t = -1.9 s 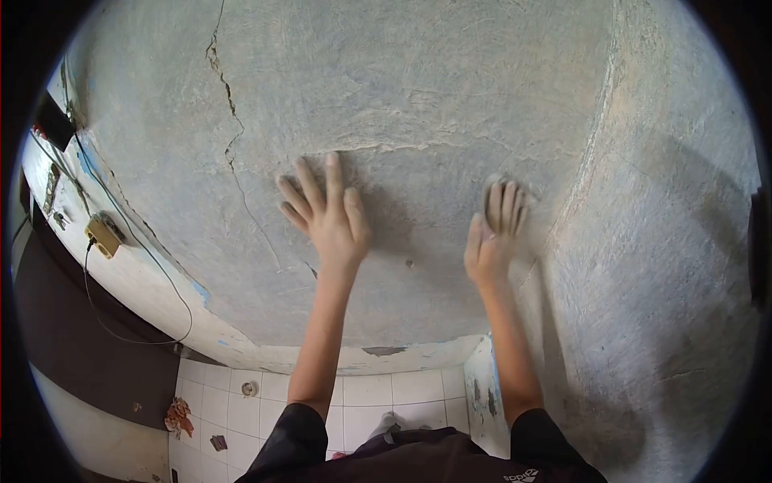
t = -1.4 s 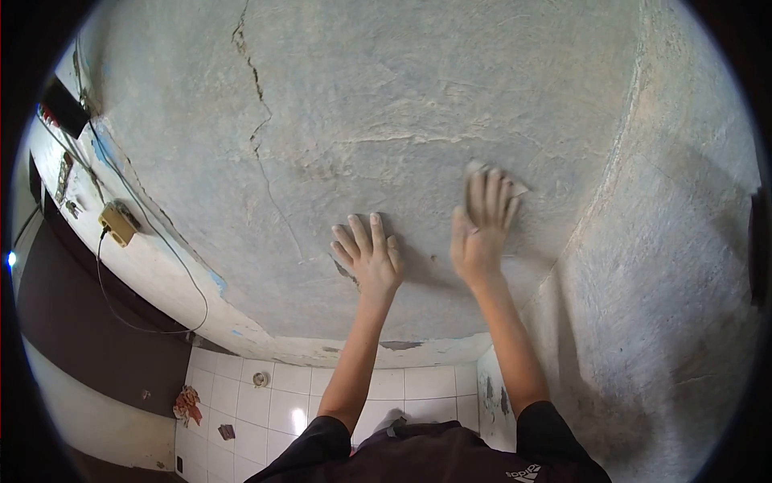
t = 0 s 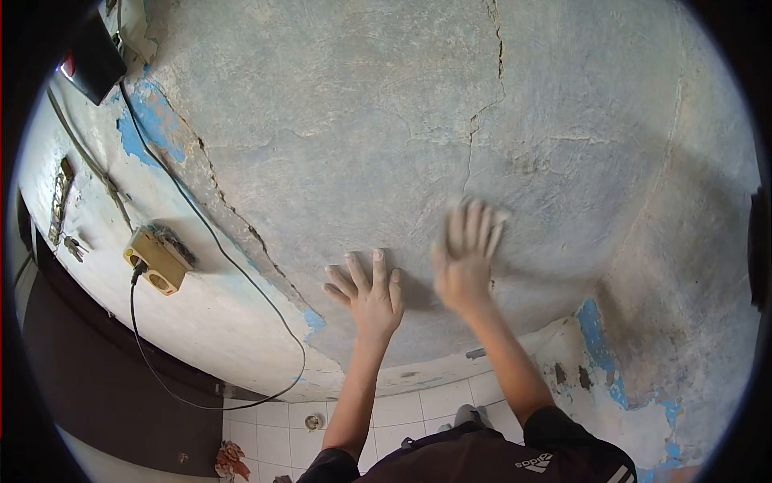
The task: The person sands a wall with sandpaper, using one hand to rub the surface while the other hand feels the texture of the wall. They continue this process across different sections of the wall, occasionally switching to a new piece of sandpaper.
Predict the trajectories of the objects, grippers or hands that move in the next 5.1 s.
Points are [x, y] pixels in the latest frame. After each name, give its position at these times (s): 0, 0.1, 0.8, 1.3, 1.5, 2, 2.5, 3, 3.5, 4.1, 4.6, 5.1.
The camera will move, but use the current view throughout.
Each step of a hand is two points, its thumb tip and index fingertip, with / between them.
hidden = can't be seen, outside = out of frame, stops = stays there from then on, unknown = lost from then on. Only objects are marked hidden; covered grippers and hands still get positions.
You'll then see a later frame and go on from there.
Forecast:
folded sheet of sandpaper: [478, 225] [463, 254] [536, 196] [541, 212] [517, 250] [517, 253] [563, 236] [607, 228] [629, 181] [603, 178] [546, 199] [472, 234]
left hand: [395, 277]/[374, 250] [394, 277]/[374, 250] [397, 285]/[374, 253] [397, 286]/[376, 254] [396, 285]/[378, 254] [402, 277]/[378, 249] [509, 257]/[494, 225] [566, 263]/[557, 232] [611, 238]/[622, 205] [586, 204]/[582, 172] [549, 215]/[549, 182] [490, 250]/[480, 218]
right hand: [439, 244]/[458, 205] [427, 275]/[440, 242] [494, 216]/[520, 180] [511, 230]/[525, 199] [493, 268]/[512, 239] [491, 270]/[522, 239] [541, 259]/[563, 223] [586, 247]/[602, 214] [635, 215]/[615, 173] [645, 216]/[610, 166] [630, 201]/[614, 168] [566, 220]/[557, 191]

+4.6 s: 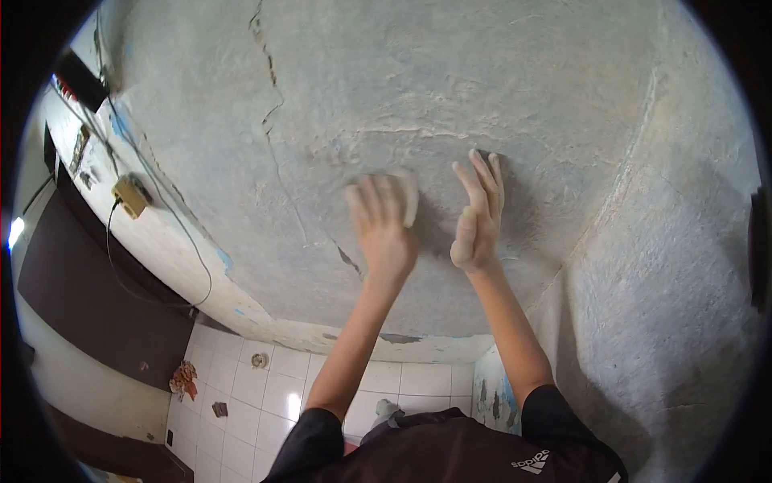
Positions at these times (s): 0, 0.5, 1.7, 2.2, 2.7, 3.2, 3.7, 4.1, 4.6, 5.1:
folded sheet of sandpaper: [386, 196] [311, 215] [238, 221] [252, 221] [263, 211] [352, 184] [375, 188] [379, 198] [378, 206] [371, 210]
left hand: [399, 213]/[382, 177] [336, 233]/[313, 202] [248, 242]/[235, 212] [260, 244]/[253, 212] [284, 226]/[262, 200] [360, 208]/[344, 167] [394, 210]/[375, 171] [403, 222]/[383, 184] [400, 234]/[381, 194] [360, 256]/[353, 200]
right hand: [470, 216]/[462, 170] [389, 220]/[387, 188] [264, 229]/[266, 203] [307, 213]/[310, 186] [404, 188]/[424, 154] [430, 203]/[442, 171] [443, 206]/[459, 175] [444, 206]/[458, 177] [442, 206]/[456, 176] [390, 247]/[374, 213]

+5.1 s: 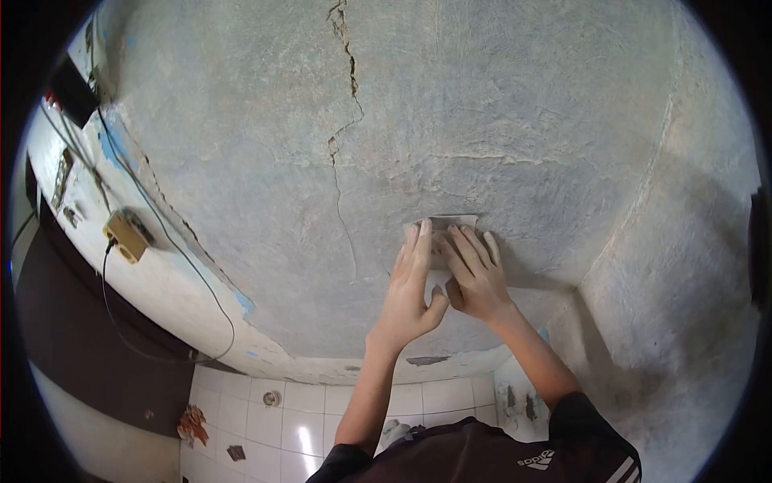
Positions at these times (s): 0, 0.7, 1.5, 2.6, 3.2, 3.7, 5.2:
folded sheet of sandpaper: [443, 238] [443, 245] [441, 163] [401, 224] [401, 222] [436, 180] [594, 213]
left hand: [439, 288]/[434, 230] [338, 255]/[330, 218] [344, 257]/[339, 223] [350, 270]/[336, 232] [362, 270]/[339, 230] [364, 267]/[346, 229] [517, 264]/[513, 221]
right hand: [456, 274]/[441, 241] [429, 270]/[438, 251] [405, 189]/[442, 155] [377, 249]/[396, 214] [381, 247]/[401, 210] [408, 207]/[436, 167] [564, 228]/[591, 204]

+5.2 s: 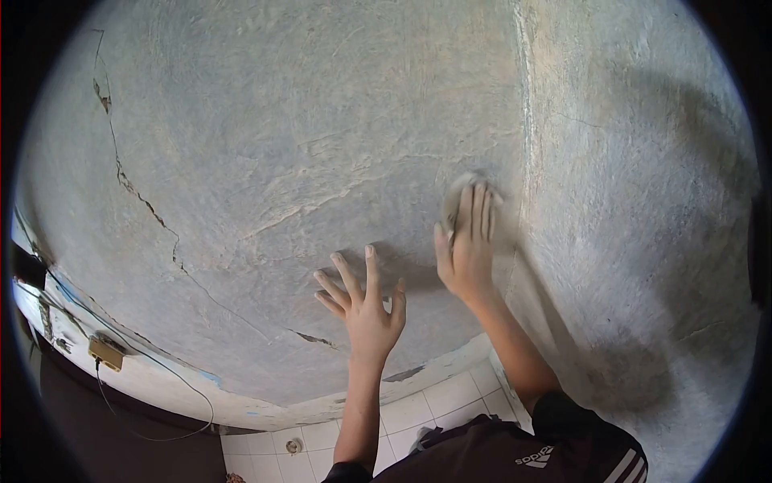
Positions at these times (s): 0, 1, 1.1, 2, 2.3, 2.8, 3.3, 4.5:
folded sheet of sandpaper: [470, 200] [424, 235] [410, 229] [255, 320] [269, 342] [259, 339] [297, 317] [419, 250]
left hand: [398, 287]/[369, 250] [379, 319]/[365, 294] [370, 324]/[354, 299] [252, 361]/[226, 343] [256, 353]/[214, 340] [244, 348]/[219, 339] [256, 332]/[230, 311] [366, 305]/[321, 291]
right hand: [436, 233]/[463, 191] [391, 268]/[421, 222] [379, 273]/[406, 225] [245, 347]/[248, 312] [258, 361]/[262, 336] [247, 356]/[251, 330] [284, 325]/[295, 303] [391, 281]/[402, 240]

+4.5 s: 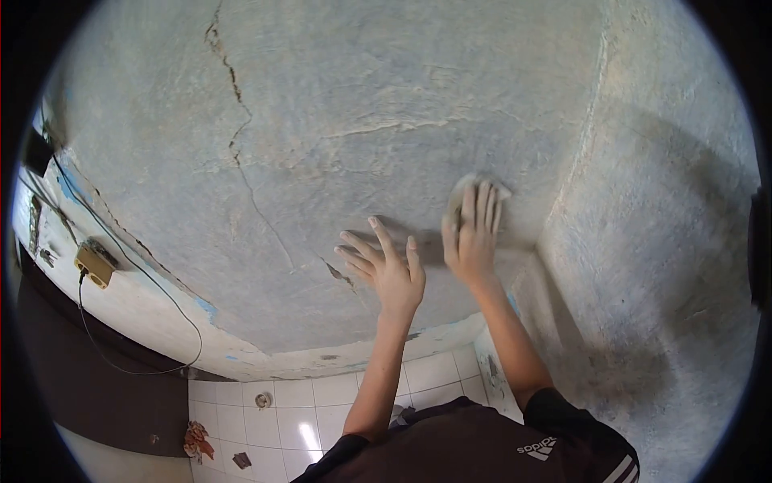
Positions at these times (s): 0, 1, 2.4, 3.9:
folded sheet of sandpaper: [478, 200] [486, 195] [296, 244] [351, 221]
left hand: [413, 244]/[371, 221] [432, 257]/[410, 225] [234, 273]/[219, 249] [282, 265]/[240, 249]
right hand: [444, 224]/[464, 188] [450, 220]/[479, 183] [277, 271]/[281, 233] [316, 245]/[342, 209]

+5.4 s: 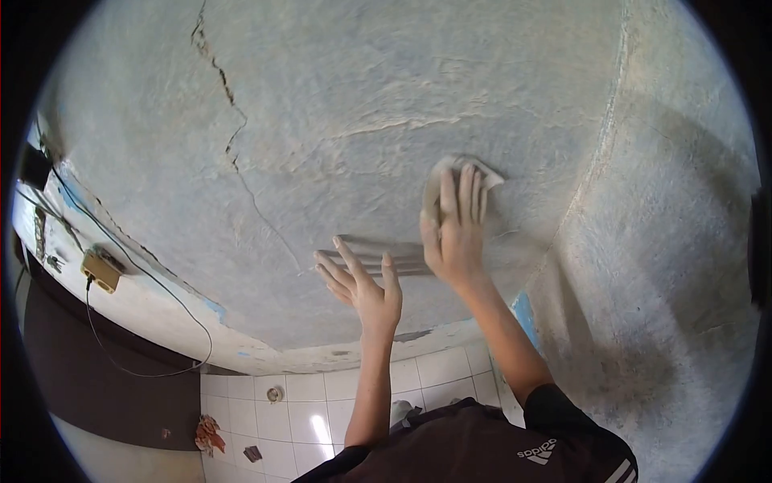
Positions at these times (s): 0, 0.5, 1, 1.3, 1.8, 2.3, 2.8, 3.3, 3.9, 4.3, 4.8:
folded sheet of sandpaper: [461, 184] [375, 188] [307, 228] [303, 275] [332, 267] [430, 232] [479, 223] [482, 203] [421, 168] [305, 249] [306, 241]
left hand: [390, 258]/[336, 240] [292, 265]/[251, 246] [265, 279]/[233, 255] [268, 276]/[236, 253] [277, 274]/[239, 252] [347, 253]/[293, 237] [434, 241]/[376, 222] [432, 249]/[391, 224] [328, 262]/[301, 232] [259, 283]/[234, 257] [276, 298]/[242, 263]
right hand: [423, 221]/[444, 175] [330, 229]/[360, 180] [277, 251]/[299, 214] [286, 290]/[299, 260] [304, 284]/[327, 253] [406, 253]/[437, 214] [456, 246]/[475, 206] [448, 234]/[476, 189] [370, 221]/[398, 165] [284, 282]/[290, 242] [278, 262]/[293, 227]

